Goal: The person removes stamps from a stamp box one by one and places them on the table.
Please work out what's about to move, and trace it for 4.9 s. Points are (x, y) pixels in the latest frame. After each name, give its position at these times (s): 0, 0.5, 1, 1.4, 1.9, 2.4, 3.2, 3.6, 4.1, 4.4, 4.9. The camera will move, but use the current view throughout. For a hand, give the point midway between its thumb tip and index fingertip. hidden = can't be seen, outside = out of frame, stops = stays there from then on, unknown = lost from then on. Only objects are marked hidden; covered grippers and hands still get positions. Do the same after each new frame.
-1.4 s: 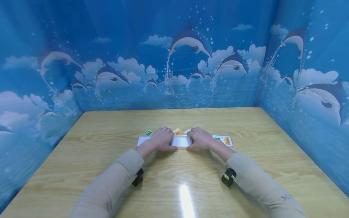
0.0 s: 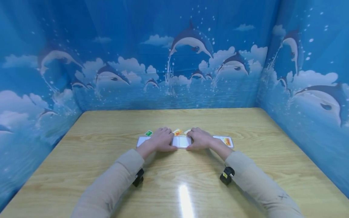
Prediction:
left hand: (175, 143) (175, 144) (175, 144) (175, 145) (175, 145) (176, 143) (182, 140) (191, 141) (200, 139) (205, 139) (212, 140)
right hand: (186, 143) (186, 144) (186, 144) (186, 144) (186, 144) (187, 144) (198, 138) (206, 138) (214, 138) (220, 138) (225, 140)

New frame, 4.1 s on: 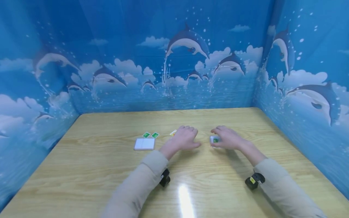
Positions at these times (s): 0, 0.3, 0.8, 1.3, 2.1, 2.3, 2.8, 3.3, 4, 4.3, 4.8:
clear plastic box lid: (218, 140) (218, 140) (218, 140) (221, 141) (221, 142) (220, 142) (221, 142) (220, 142) (221, 142) (221, 141) (227, 139)
left hand: (198, 140) (202, 139) (209, 140) (213, 142) stops
right hand: (211, 138) (217, 138) (222, 140) (224, 141) (224, 143) (223, 143) (223, 143) (222, 143) (222, 143) (222, 142) (228, 140)

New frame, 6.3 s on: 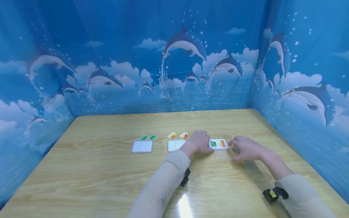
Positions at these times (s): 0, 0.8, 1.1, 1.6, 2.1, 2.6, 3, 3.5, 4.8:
right hand: (230, 153) (228, 159) (227, 159) (227, 158) (226, 152) (226, 144) (228, 137) (226, 135) (221, 143)

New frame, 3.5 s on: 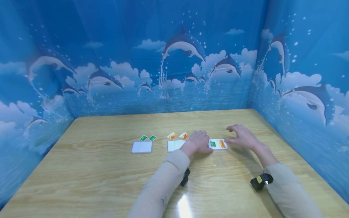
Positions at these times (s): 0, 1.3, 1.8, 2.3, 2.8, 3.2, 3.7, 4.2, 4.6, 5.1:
orange and cream stamp: (222, 144) (221, 143) (221, 142) (221, 141) (222, 141) (222, 141) (222, 141) (223, 139) (223, 135) (222, 132)
right hand: (226, 135) (220, 143) (220, 143) (221, 141) (221, 140) (222, 139) (223, 138) (225, 137) (226, 133) (226, 131)

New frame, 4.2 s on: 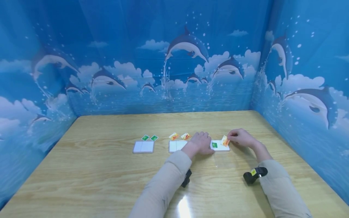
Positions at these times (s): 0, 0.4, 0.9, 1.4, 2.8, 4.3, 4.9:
orange and cream stamp: (225, 141) (225, 136) (225, 134) (223, 135) (222, 136) stops
right hand: (228, 139) (228, 135) (229, 133) (227, 134) (226, 136) (219, 134) (214, 141)

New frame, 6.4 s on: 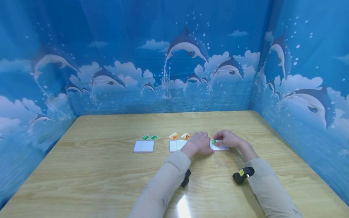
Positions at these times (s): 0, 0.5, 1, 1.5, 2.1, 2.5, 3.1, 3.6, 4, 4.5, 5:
green stamp with white border: (214, 142) (215, 142) (216, 142) (216, 142) (215, 136) (214, 133) (211, 135) stops
right hand: (214, 142) (216, 141) (218, 140) (218, 140) (218, 135) (217, 133) (214, 134) (212, 134) stops

